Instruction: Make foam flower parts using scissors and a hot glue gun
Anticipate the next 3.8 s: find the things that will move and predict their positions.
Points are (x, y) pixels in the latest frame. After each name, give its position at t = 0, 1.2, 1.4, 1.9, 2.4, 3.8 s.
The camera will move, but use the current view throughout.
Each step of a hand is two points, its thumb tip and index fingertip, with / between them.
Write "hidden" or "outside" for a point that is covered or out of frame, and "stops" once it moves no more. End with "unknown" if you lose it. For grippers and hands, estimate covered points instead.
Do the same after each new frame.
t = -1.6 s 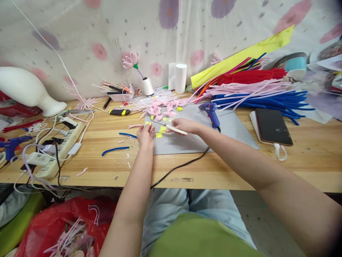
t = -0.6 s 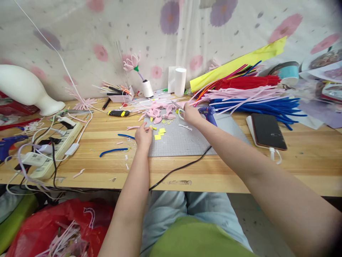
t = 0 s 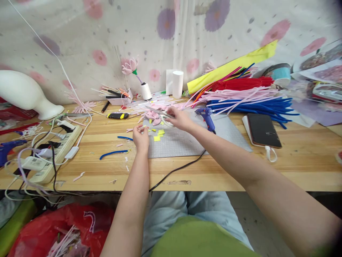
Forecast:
white-handled scissors: (162, 116) (135, 135) stops
left hand: (145, 127)/(142, 125) (160, 127)/(159, 123) (169, 130)/(170, 125) (176, 133)/(177, 123) (178, 127)/(176, 120) (177, 127)/(173, 120)
right hand: (166, 119)/(167, 115) (184, 124)/(183, 124) (186, 127)/(186, 127) (187, 125)/(188, 126) (187, 125)/(187, 125) (185, 124)/(184, 119)

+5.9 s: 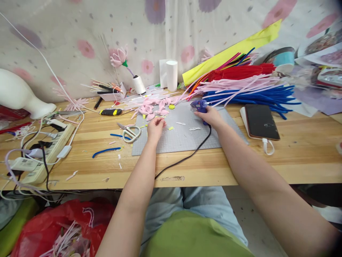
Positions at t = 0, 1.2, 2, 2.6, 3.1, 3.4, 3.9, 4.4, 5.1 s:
blue hot glue gun: (200, 107) (185, 116) (185, 117) (185, 117) (185, 116) (192, 112) (196, 106) (197, 109) (197, 109)
left hand: (164, 120)/(165, 119) (166, 123)/(165, 123) (166, 123)/(166, 123) (166, 123)/(166, 123) (167, 123)/(167, 123) (167, 121)/(166, 121) (160, 115)/(159, 116) (158, 116)/(156, 118) (167, 123)/(165, 125)
right hand: (193, 113)/(198, 112) (180, 123)/(184, 123) (180, 123)/(184, 124) (180, 124)/(184, 124) (181, 123)/(185, 124) (186, 116)/(190, 118) (190, 114)/(198, 108) (176, 126)/(175, 126) (169, 123)/(172, 121)

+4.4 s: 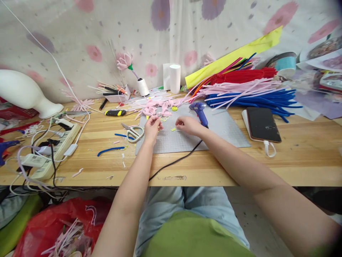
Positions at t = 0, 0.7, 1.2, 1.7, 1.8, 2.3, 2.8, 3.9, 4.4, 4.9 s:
small yellow foam piece: (173, 129) (171, 124) (170, 125) (170, 125) (170, 125) (169, 126) (170, 125) (175, 120) (172, 124) (171, 124)
left hand: (162, 117)/(159, 119) (170, 124)/(168, 126) (169, 125)/(168, 127) (169, 126)/(168, 127) (169, 126)/(168, 127) (168, 127)/(167, 127) (167, 125)/(166, 124) unknown
right hand: (178, 127)/(177, 127) (172, 124)/(175, 122) (171, 125)/(174, 123) (170, 126)/(173, 123) (170, 126)/(173, 123) (170, 126)/(173, 123) (170, 126)/(173, 122) (177, 121)/(174, 115) (175, 124)/(171, 119) (174, 125)/(170, 120)

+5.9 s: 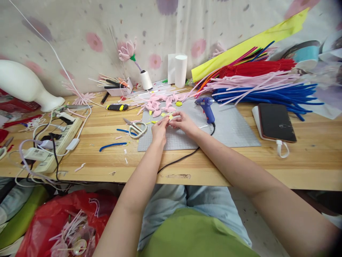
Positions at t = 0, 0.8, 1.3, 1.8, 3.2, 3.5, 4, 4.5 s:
right hand: (169, 123)/(173, 116) (171, 124)/(174, 116) (171, 124)/(174, 117) (174, 118)/(178, 113) (173, 117)/(178, 111) (173, 117)/(178, 111) (172, 119)/(177, 111) (171, 120)/(177, 111)

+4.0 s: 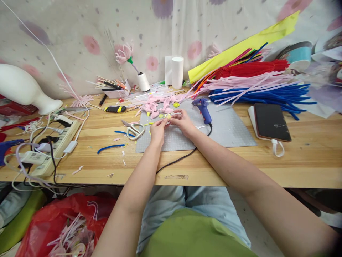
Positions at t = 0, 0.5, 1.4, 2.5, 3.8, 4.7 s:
blue hot glue gun: (203, 107) (203, 107) (203, 107) (203, 107) (184, 114) (182, 115)
right hand: (169, 120)/(174, 112) (168, 122)/(174, 112) (171, 122)/(175, 113) (170, 120)/(174, 114) (179, 120)/(184, 121) (178, 122)/(180, 121)

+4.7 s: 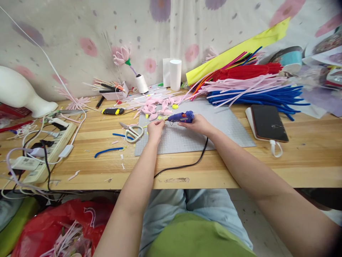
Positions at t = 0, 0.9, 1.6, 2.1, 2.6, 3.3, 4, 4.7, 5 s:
blue hot glue gun: (182, 117) (182, 117) (202, 105) (201, 109) stops
small yellow foam piece: (164, 119) (164, 118) (164, 117) (165, 117) (168, 118) (170, 119) (172, 120) (171, 120) (169, 118)
short pale pipe cleaner piece: (201, 129) (201, 129) (201, 129) (201, 129) (175, 118) (173, 120) (173, 124) (172, 123) (171, 121)
left hand: (165, 121)/(165, 122) (165, 121)/(166, 122) (163, 118)/(162, 119) (165, 117)/(164, 119) (168, 119)/(167, 120) (171, 120)/(168, 121) (172, 121)/(170, 119) (171, 119)/(168, 120) (170, 118)/(167, 120)
right hand: (177, 124)/(179, 123) (178, 124)/(180, 123) (196, 108)/(199, 112) (195, 121)/(206, 118) (169, 123)/(174, 116) (171, 120)/(178, 114) (173, 121)/(179, 115) (172, 121)/(178, 116) (171, 122)/(175, 117)

